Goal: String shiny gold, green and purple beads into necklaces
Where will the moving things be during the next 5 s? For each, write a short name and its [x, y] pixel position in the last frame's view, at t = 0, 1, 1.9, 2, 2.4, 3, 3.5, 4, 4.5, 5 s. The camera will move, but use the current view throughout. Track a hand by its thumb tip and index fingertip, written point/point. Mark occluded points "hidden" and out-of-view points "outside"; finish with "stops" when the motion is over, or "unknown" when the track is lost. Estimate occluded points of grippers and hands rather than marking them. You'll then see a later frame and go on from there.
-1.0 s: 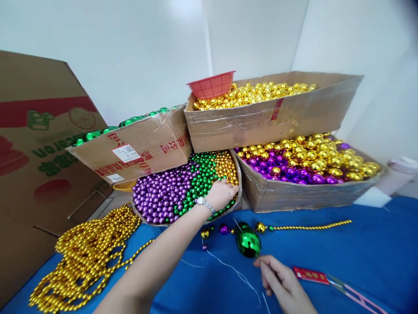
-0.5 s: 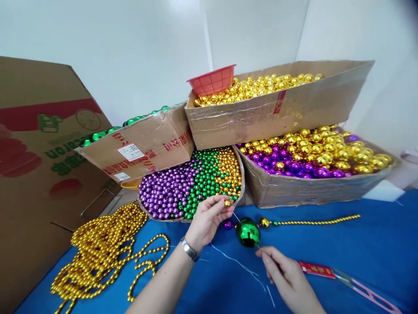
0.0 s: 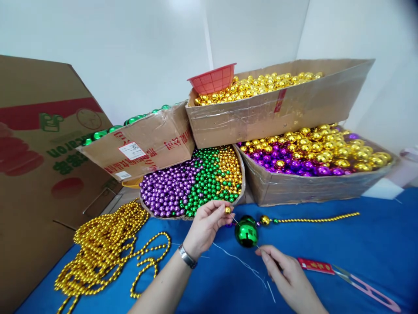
large green bead: [246, 231] [263, 255] hidden hidden hidden [212, 232] [212, 232] hidden hidden hidden
small gold bead: [228, 210] hidden hidden hidden hidden [222, 247] stops
long needle with white thread: [247, 233] hidden [397, 201] [387, 202] [387, 192] [331, 202] [306, 215] [258, 237] [252, 240] [251, 241]
left hand: [225, 207]/[229, 206] [273, 264]/[268, 231] [222, 239]/[225, 238] [220, 236]/[221, 232] [223, 239]/[222, 233] [273, 164]/[269, 164] [268, 157]/[267, 149] [224, 218]/[225, 211] [228, 222]/[228, 213] [229, 227]/[228, 214]
right hand: [263, 255]/[256, 255] [269, 243]/[259, 236] [361, 219]/[351, 206] [364, 220]/[351, 206] [352, 216]/[339, 203] [324, 224]/[309, 216] [310, 240]/[296, 230] [279, 266]/[269, 257] [279, 270]/[267, 258] [279, 271]/[268, 259]

